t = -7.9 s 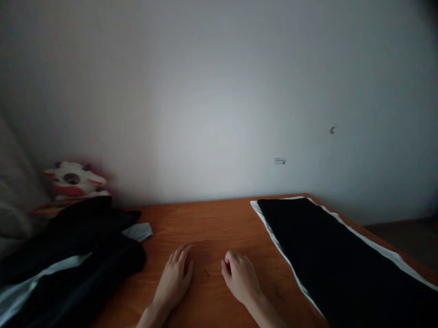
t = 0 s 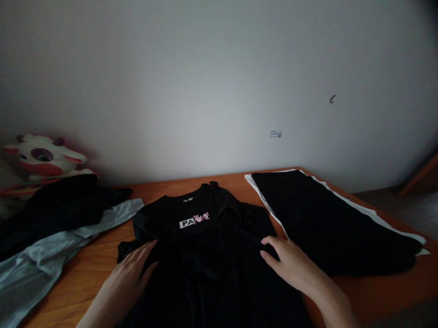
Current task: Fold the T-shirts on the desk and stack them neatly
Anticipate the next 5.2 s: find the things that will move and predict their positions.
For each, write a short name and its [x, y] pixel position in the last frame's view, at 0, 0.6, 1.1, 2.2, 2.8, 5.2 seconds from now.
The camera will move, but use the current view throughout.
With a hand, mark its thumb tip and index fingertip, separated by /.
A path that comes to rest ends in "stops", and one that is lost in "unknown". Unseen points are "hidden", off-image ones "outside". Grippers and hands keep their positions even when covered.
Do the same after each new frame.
left hand: [154, 261]/[157, 242] [136, 256]/[125, 239] [136, 252]/[134, 237] [108, 205]/[94, 200] [183, 234]/[180, 220] unknown
right hand: [263, 250]/[259, 245] [258, 246]/[252, 243] [256, 250]/[251, 241] [256, 249]/[250, 241] [235, 230]/[230, 220] [263, 317]/[255, 316]

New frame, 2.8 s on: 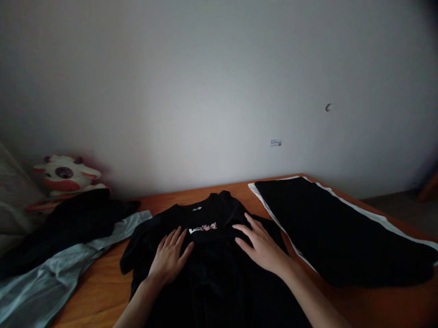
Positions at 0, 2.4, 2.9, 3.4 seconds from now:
black T-shirt with pink and white chest print: [209, 262] [212, 260] [213, 261] [212, 247]
right hand: [240, 239]/[234, 228] outside [287, 304]/[280, 302] [275, 241]/[268, 241]

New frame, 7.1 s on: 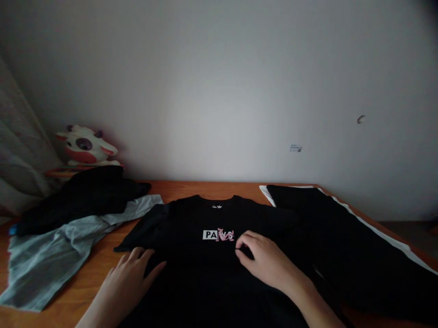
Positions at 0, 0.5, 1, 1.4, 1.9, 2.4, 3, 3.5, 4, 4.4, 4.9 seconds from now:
black T-shirt with pink and white chest print: [218, 266] [217, 262] [215, 261] [213, 260] [213, 263] [215, 257] [215, 255] [216, 256] stops
left hand: [160, 261]/[155, 254] [154, 259]/[149, 244] unknown
right hand: [241, 249]/[237, 250] [211, 219]/[218, 209] [211, 220]/[218, 209] [211, 221]/[218, 210] [211, 221]/[218, 210] [211, 221]/[217, 210] [212, 223]/[218, 211] [211, 223]/[218, 210] [161, 247]/[169, 223] [141, 278]/[157, 231] [142, 274]/[144, 258]

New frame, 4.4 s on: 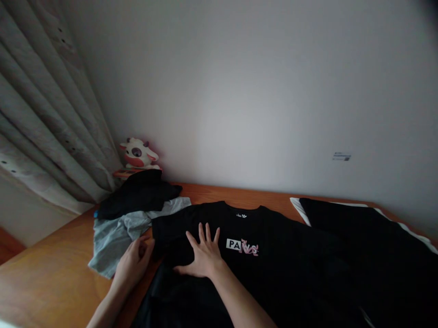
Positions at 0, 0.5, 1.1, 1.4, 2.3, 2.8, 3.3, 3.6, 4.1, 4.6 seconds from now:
left hand: [155, 241]/[150, 239] [163, 247]/[167, 238] [174, 250]/[190, 234] [174, 265]/[188, 236] [178, 263]/[188, 254] [196, 262]/[192, 256] [214, 222]/[208, 213] [215, 218]/[208, 211] [215, 217]/[211, 211] [215, 216]/[217, 212]
right hand: [175, 270]/[187, 231] [176, 268]/[177, 254] [195, 238]/[192, 235] [207, 222]/[208, 221] [219, 237]/[224, 219] [225, 232]/[221, 231] [227, 240]/[222, 234] [229, 241]/[225, 237] [230, 242]/[226, 232] [225, 237]/[225, 234]

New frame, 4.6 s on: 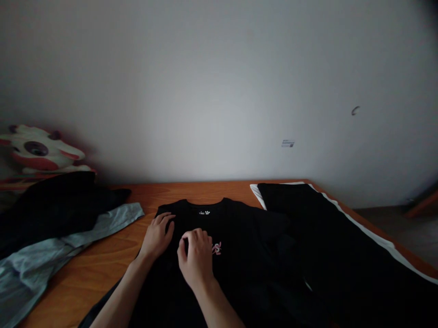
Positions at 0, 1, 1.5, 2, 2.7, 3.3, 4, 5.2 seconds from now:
left hand: [172, 221]/[175, 216] outside/[155, 319] unknown
right hand: [182, 245]/[182, 242] [191, 242]/[188, 238] [191, 243]/[189, 237] [191, 243]/[189, 237] [193, 243]/[189, 236] [199, 262]/[197, 249] [285, 290]/[281, 297] [283, 244]/[284, 244]

